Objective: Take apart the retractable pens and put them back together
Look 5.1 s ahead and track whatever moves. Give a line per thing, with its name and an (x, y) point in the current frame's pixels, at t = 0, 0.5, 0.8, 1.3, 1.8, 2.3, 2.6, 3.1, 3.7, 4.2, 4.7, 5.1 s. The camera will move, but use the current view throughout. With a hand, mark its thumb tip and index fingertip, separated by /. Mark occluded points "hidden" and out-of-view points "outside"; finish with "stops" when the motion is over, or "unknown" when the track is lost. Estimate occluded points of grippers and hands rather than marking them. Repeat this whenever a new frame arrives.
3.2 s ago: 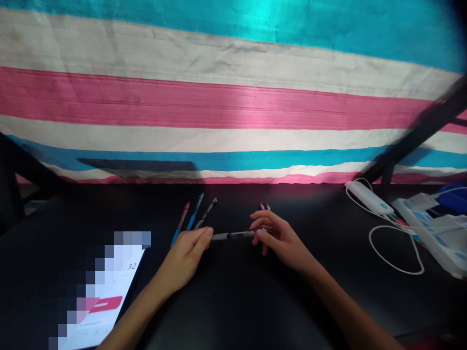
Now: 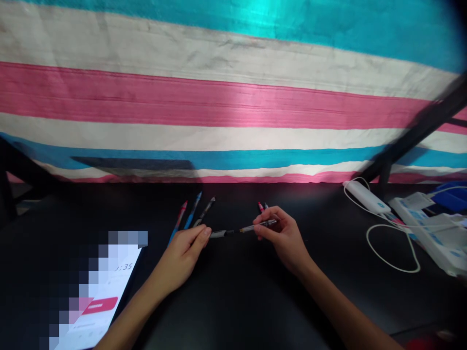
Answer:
black retractable pen with gray grip: (235, 231) (237, 238) (237, 237) (239, 241) (237, 241) (239, 243) (239, 243) (239, 241) (239, 248) (241, 243) (242, 248) (253, 242)
left hand: (211, 231)/(202, 250) (219, 240)/(220, 239) (217, 239)/(218, 232) (218, 241)/(220, 234) (218, 241)/(221, 236) (220, 243)/(222, 239) (221, 246)/(223, 238) (221, 242)/(220, 246) (217, 245)/(224, 243) (220, 245)/(227, 242) (215, 249)/(230, 244) (240, 271)/(241, 263)
right hand: (254, 228)/(261, 222) (246, 239)/(252, 233) (243, 251)/(245, 238) (245, 247)/(248, 253) (245, 246)/(247, 249) (245, 249)/(244, 245) (245, 245)/(243, 252) (244, 245)/(239, 247) (241, 253)/(238, 258) (247, 249)/(245, 244) (249, 251)/(242, 251) (262, 216)/(259, 222)

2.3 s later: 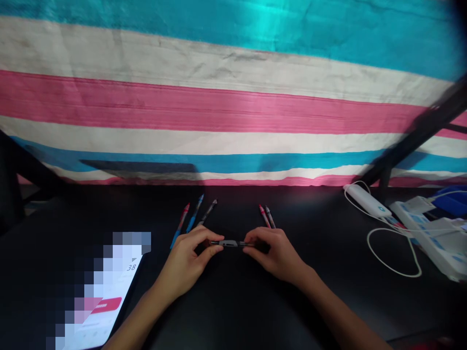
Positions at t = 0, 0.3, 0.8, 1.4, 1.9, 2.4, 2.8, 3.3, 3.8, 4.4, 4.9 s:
black retractable pen with gray grip: (241, 244) (241, 245) (241, 243) (241, 249) (243, 244) (244, 249) (255, 243) (283, 235) (282, 236) (279, 237) (261, 232)
left hand: (222, 245)/(224, 241) (223, 247)/(225, 240) (223, 244)/(222, 247) (219, 247)/(226, 245) (222, 247)/(229, 244) (217, 251)/(232, 246) (242, 273)/(243, 265) (238, 270)/(240, 270) (236, 266)/(238, 271) (235, 263)/(237, 268) (231, 254)/(234, 256)
right hand: (247, 251)/(246, 247) (247, 247)/(245, 254) (245, 247)/(240, 249) (242, 255)/(239, 260) (248, 251)/(246, 246) (250, 253)/(243, 253) (263, 218)/(260, 225) (289, 199)/(296, 216) (286, 198)/(292, 216) (282, 198)/(288, 217) (256, 216)/(255, 208)

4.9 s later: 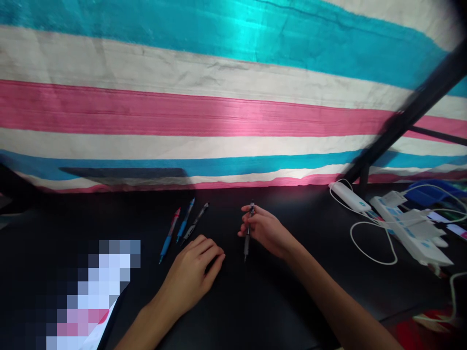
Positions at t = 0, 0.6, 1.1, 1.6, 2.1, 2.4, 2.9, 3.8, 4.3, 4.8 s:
black retractable pen with gray grip: (249, 232) (254, 221) (251, 217) stops
black retractable pen with gray grip: (194, 225) (197, 220) (213, 235) (227, 241) (231, 243) (230, 244) (230, 241) (226, 239) stops
left hand: (223, 256)/(226, 258) (199, 238)/(204, 230) (204, 240)/(211, 243) (208, 249)/(213, 240) (207, 249)/(215, 238) (205, 249)/(207, 255) (207, 241)/(196, 263) (205, 239)/(197, 260) stops
right hand: (247, 217)/(245, 210) (250, 220)/(249, 209) (235, 238)/(234, 223) (241, 231)/(241, 242) (244, 235)/(242, 254) (242, 240)/(242, 258) (242, 243)/(235, 241) (241, 237)/(241, 239) (241, 243)/(241, 230) (246, 240)/(249, 236)

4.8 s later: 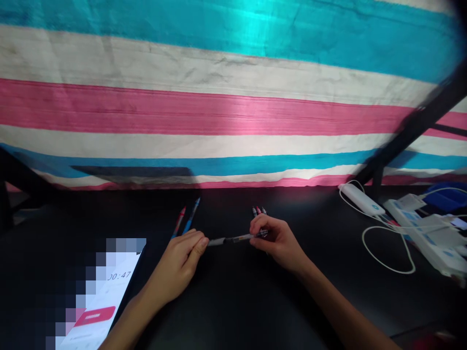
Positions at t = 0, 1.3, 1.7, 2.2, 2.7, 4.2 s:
left hand: (209, 239)/(198, 260) (201, 235)/(191, 257) (211, 241)/(201, 262) (214, 246)/(216, 244) (214, 247)/(217, 244) (213, 249)/(221, 244)
right hand: (251, 242)/(255, 238) (261, 233)/(264, 226) (249, 244)/(253, 239) (247, 239)/(247, 231) (244, 247)/(247, 251) (242, 253)/(239, 254)

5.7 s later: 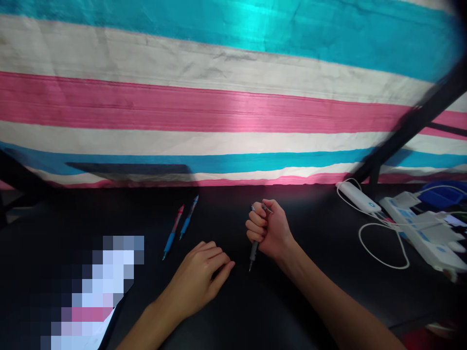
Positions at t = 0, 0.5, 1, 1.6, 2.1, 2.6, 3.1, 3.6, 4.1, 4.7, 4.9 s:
black retractable pen with gray grip: (257, 239) (258, 239) (247, 227) (254, 230) (252, 222) (249, 214) stops
blue retractable pen: (188, 218) (188, 218) (188, 218) (187, 217) (220, 235) (226, 231) (227, 236) (227, 239) (225, 233) stops
left hand: (232, 263)/(229, 272) (232, 263)/(228, 273) (217, 246)/(222, 241) (196, 233)/(197, 223) (213, 240)/(220, 237) (211, 240)/(216, 230) (213, 242)/(219, 235) (210, 238)/(216, 236) (206, 234)/(210, 234) stops
right hand: (262, 200)/(268, 217) (261, 201)/(267, 216) (241, 213)/(239, 205) (252, 208)/(251, 200) (241, 224)/(238, 217) (236, 238)/(235, 238) (241, 235)/(242, 249) (242, 240)/(241, 246) (241, 232)/(241, 237) (240, 230)/(237, 236) (238, 236)/(236, 227)

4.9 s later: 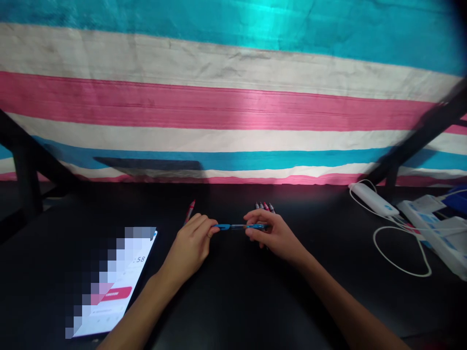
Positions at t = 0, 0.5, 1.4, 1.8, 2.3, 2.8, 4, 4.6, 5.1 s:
blue retractable pen: (235, 227) (237, 228) (232, 221) (231, 221) (236, 226) (238, 229) (240, 232) (241, 235) (241, 230)
left hand: (217, 228)/(221, 229) (217, 230)/(221, 231) (209, 223)/(213, 224) (208, 223)/(213, 223) (218, 229)/(222, 227) (220, 231)/(226, 228) (223, 235)/(229, 231) (224, 236)/(229, 233) (221, 231)/(224, 236)
right hand: (247, 230)/(245, 222) (247, 230)/(245, 226) (257, 224)/(254, 220) (256, 224)/(254, 220) (249, 232)/(246, 227) (249, 225)/(244, 223) (245, 235)/(245, 233) (244, 240)/(245, 241) (246, 233)/(242, 227)

